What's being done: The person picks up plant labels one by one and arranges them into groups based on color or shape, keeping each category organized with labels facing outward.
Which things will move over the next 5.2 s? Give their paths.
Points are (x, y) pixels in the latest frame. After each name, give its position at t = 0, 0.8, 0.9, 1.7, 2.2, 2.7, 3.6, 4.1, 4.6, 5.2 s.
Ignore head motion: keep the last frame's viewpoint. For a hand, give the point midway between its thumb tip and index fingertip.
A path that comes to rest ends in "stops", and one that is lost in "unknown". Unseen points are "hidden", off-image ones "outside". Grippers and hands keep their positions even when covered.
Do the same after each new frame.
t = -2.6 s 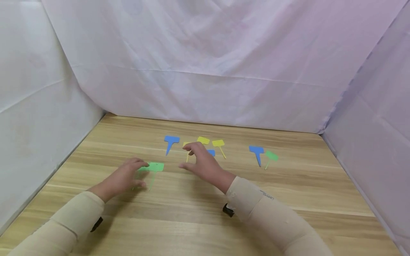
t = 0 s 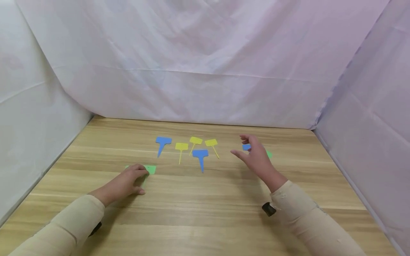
right hand: (236, 143) (258, 145) (260, 145) (267, 150) (270, 153) (270, 156) stops

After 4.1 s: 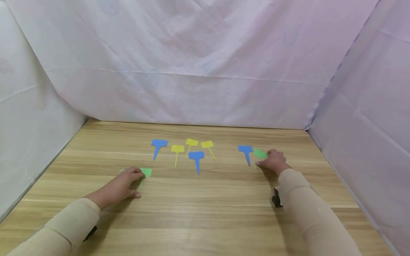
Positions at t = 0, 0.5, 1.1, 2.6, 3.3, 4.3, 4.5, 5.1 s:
green plant label: (260, 154) (260, 154) (261, 154) (262, 152) (264, 151) (265, 150) stops
right hand: (264, 159) (264, 159) (264, 160) (265, 157) (266, 154) (268, 153) stops

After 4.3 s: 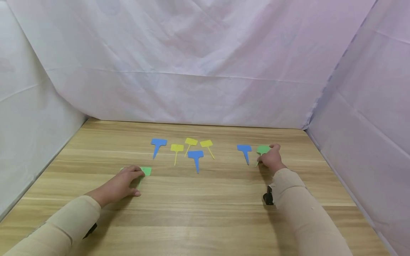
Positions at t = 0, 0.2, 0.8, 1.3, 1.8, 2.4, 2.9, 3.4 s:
green plant label: (263, 149) (265, 150) (265, 147) (261, 145) (254, 144) (242, 144) (234, 142) hidden
right hand: (266, 153) (267, 153) (268, 150) (265, 148) (257, 147) (245, 148) (236, 146) unknown

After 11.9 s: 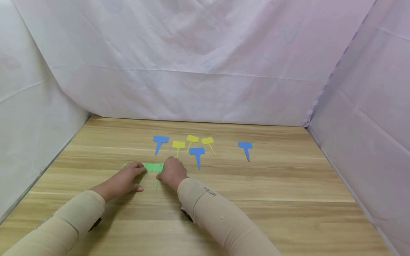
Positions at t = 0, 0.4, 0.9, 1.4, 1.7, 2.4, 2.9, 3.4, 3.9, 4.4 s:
left hand: (145, 182) (145, 182) (145, 182) (147, 181) (148, 179) (146, 162) (144, 153) (145, 148) (149, 144) (154, 142)

